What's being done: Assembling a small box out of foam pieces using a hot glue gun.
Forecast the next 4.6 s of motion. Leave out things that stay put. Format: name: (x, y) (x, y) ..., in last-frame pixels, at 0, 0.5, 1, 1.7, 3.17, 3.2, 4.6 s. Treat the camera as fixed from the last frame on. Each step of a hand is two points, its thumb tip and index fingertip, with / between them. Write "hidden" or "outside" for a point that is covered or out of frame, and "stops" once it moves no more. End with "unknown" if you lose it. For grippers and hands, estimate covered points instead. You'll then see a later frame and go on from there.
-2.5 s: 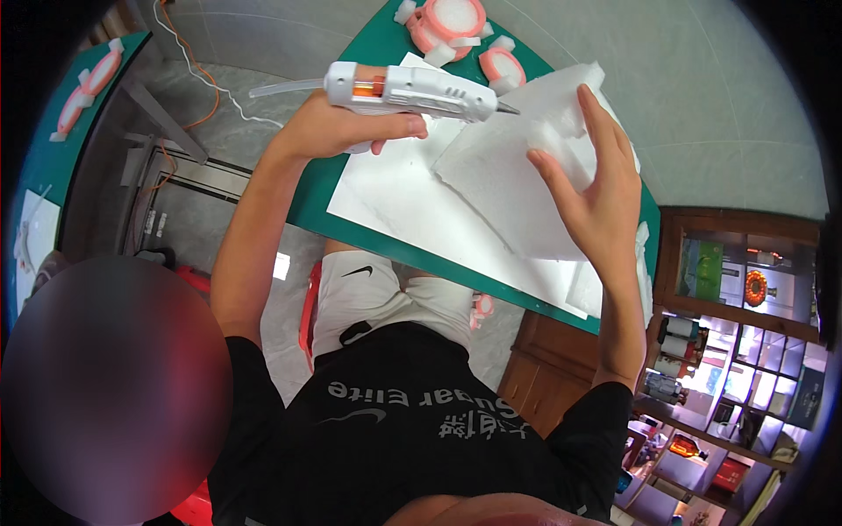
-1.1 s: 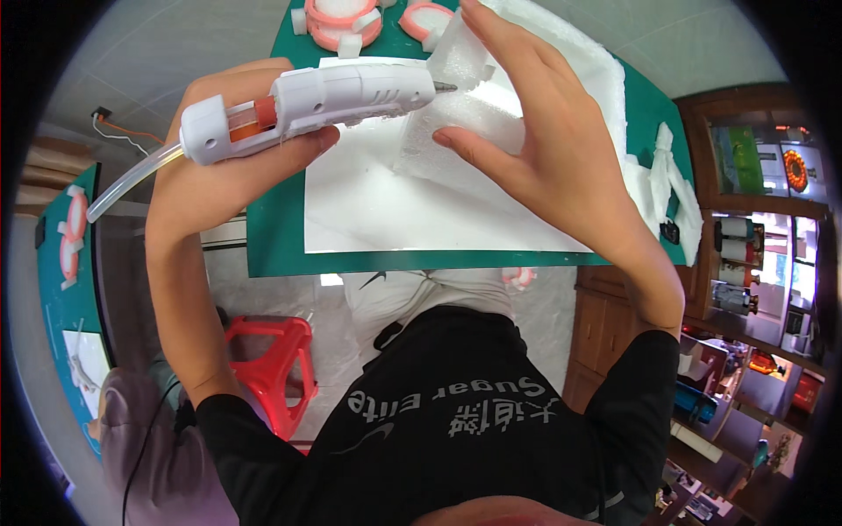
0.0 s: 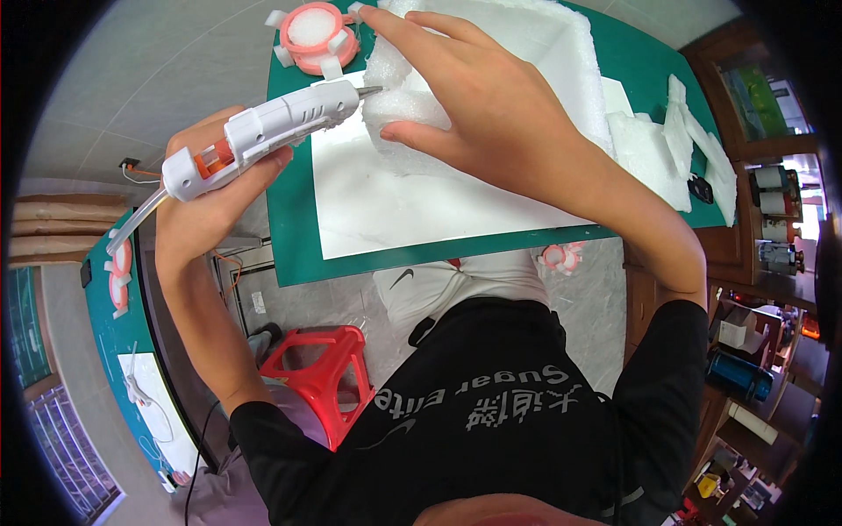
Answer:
white hot glue gun: (266, 131) (259, 134) (231, 144) (235, 149) (325, 85) (325, 86) (316, 103)
white foam box: (484, 85) (483, 88) (486, 88) (486, 90) (453, 83) (451, 82) (432, 105)
left hand: (282, 158)/(271, 144) (272, 160)/(264, 147) (249, 168)/(247, 151) (253, 174)/(253, 151) (337, 97)/(326, 92) (338, 97)/(328, 91) (321, 108)/(307, 102)
right hand: (394, 116)/(383, 9) (391, 114)/(384, 11) (393, 115)/(390, 35) (393, 112)/(390, 27) (403, 125)/(382, 28) (403, 125)/(378, 26) (411, 117)/(402, 55)

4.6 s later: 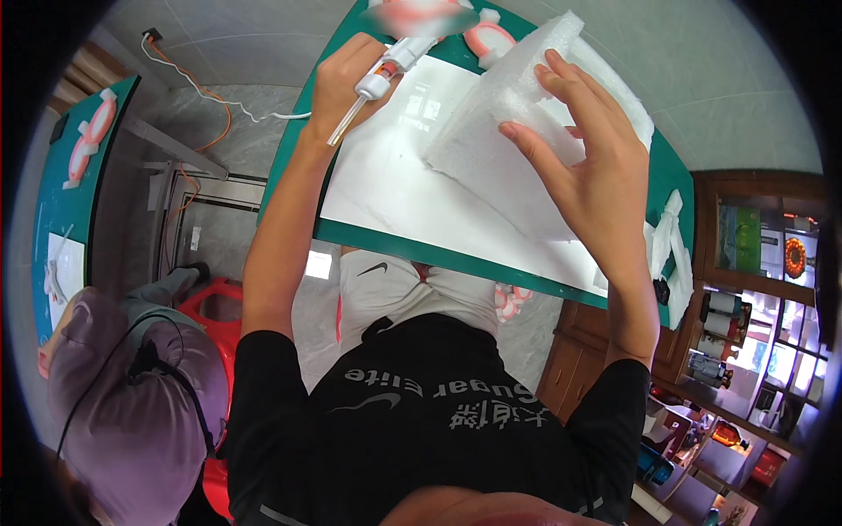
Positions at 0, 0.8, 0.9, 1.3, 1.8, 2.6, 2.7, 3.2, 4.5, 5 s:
white hot glue gun: (395, 63) (399, 61) (399, 61) (399, 61) (407, 59) (413, 58) (403, 58) (397, 58) (409, 63) (402, 61)
white foam box: (537, 131) (539, 128) (539, 128) (539, 128) (540, 128) (551, 131) (566, 120) (587, 127) (541, 160) (571, 167)

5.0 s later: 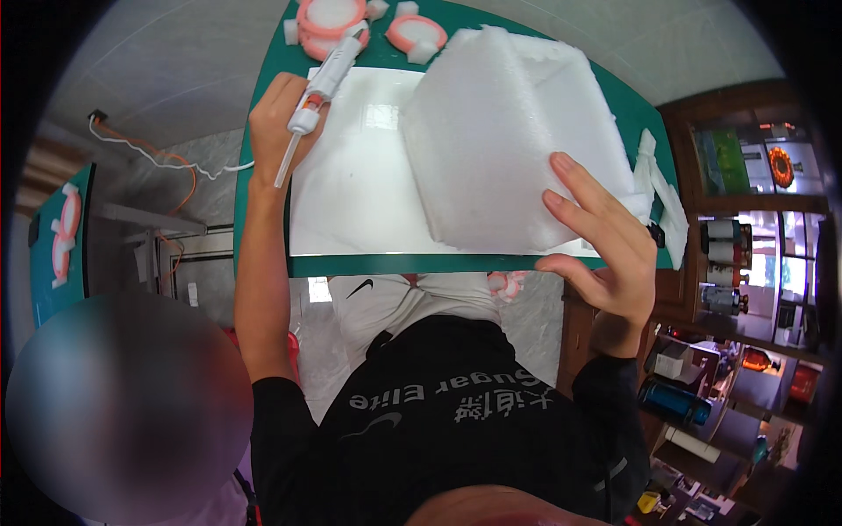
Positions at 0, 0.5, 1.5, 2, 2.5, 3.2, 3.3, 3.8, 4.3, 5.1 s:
white hot glue gun: (326, 82) (322, 81) (318, 106) (320, 108) (326, 89) (324, 88) (323, 88) (322, 87) (322, 87) (335, 95)
white foam box: (513, 142) (530, 143) (486, 153) (490, 154) (500, 148) (499, 153) (500, 153) (502, 152) (504, 153) (482, 157)
left hand: (321, 98)/(311, 89) (317, 100)/(305, 92) (328, 84)/(307, 96) (332, 83)/(311, 95) (325, 99)/(314, 88) (325, 99)/(315, 86) (324, 97)/(315, 86) (323, 96)/(313, 88) (320, 99)/(310, 89) (336, 85)/(319, 90)
right hand: (538, 267)/(543, 194) (537, 257)/(546, 173) (543, 261)/(576, 149) (545, 262)/(590, 162) (538, 264)/(594, 148) (539, 261)/(583, 146) (540, 261)/(582, 147) (537, 269)/(588, 146) (537, 276)/(587, 148) (553, 262)/(601, 153)

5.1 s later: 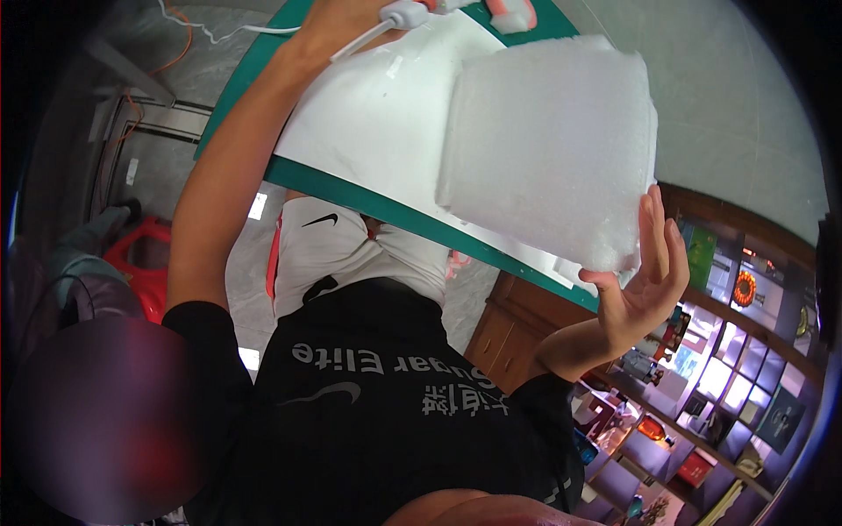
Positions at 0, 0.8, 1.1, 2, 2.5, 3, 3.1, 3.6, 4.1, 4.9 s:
white hot glue gun: (421, 9) (439, 3) (439, 2) (428, 4) outside outside outside outside outside outside
white foam box: (550, 151) (547, 147) (564, 156) (567, 169) (615, 192) (623, 195) (624, 198) (624, 198) (613, 187) (610, 192)
left hand: (430, 1)/outside (434, 2)/outside (432, 3)/outside (412, 14)/outside (389, 10)/outside outside outside outside outside outside
right hand: (562, 280)/(663, 215) (569, 273)/(654, 212) (597, 282)/(681, 241) (563, 311)/(635, 249) (568, 309)/(603, 262) (545, 298)/(586, 256) (545, 293)/(593, 255) (556, 287)/(587, 271) (566, 294)/(585, 284) (569, 295)/(578, 289)

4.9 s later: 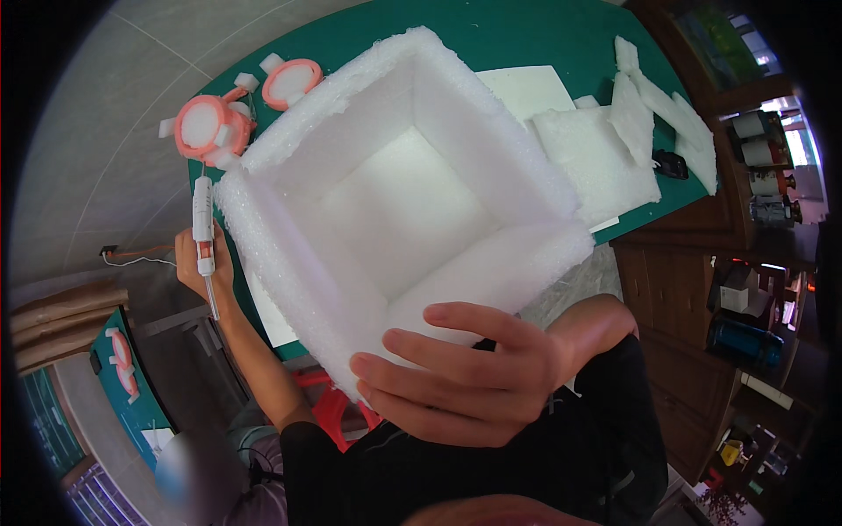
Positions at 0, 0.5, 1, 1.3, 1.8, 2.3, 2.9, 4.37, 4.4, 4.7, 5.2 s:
white hot glue gun: (204, 221) (213, 210) (220, 200) (219, 201) (215, 203) (216, 204) (217, 206) (218, 218) (218, 218) (220, 217) (227, 203)
white foam box: (405, 208) (378, 227) (373, 233) (379, 225) (388, 220) (389, 219) (388, 219) (381, 199) (382, 200) (379, 209) (350, 234)
left hand: (214, 222)/(205, 229) (223, 218)/(211, 221) (229, 213)/(216, 217) (228, 214)/(216, 217) (226, 215)/(214, 218) (225, 215)/(213, 216) (226, 217)/(214, 218) (228, 230)/(213, 221) (227, 230)/(213, 221) (229, 228)/(216, 221) (234, 215)/(219, 217)
right hand: (392, 387)/(388, 383) (385, 377)/(354, 358) (394, 374)/(349, 341) (386, 372)/(345, 342) (378, 369)/(353, 354) (375, 367)/(363, 356) (380, 367)/(363, 361) (377, 380)/(365, 371) (378, 382)/(362, 369) (379, 378)/(360, 367) (398, 365)/(320, 310)

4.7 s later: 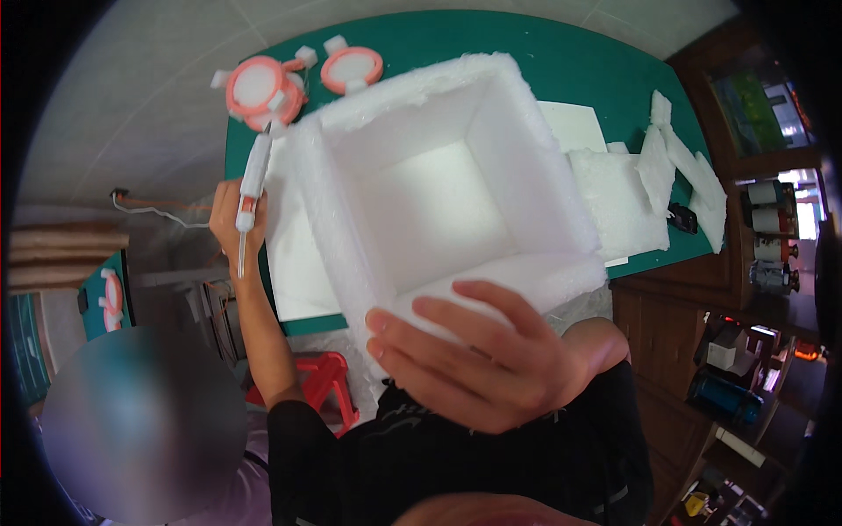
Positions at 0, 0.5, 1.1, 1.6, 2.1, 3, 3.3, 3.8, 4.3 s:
white hot glue gun: (254, 178) (266, 165) (268, 162) (269, 154) (277, 152) (284, 156) stops
white foam box: (445, 200) (412, 216) (395, 230) (395, 230) (393, 240) (388, 224) (382, 225) (416, 178) (519, 83)
left hand: (260, 191)/(249, 181) (270, 179)/(255, 177) (277, 171)/(263, 168) (272, 169)/(258, 165) (280, 166)/(265, 162) (285, 169)/(271, 164) (276, 169)/(266, 175) (280, 168)/(269, 175) (285, 173)/(271, 170)
right hand: (411, 357)/(397, 342) (423, 351)/(375, 279) (458, 378)/(425, 280) (565, 317)/(603, 219) (413, 339)/(370, 263) (416, 332)/(377, 256) (410, 334)/(369, 251) (442, 221)/(404, 104) (643, 61)/outside

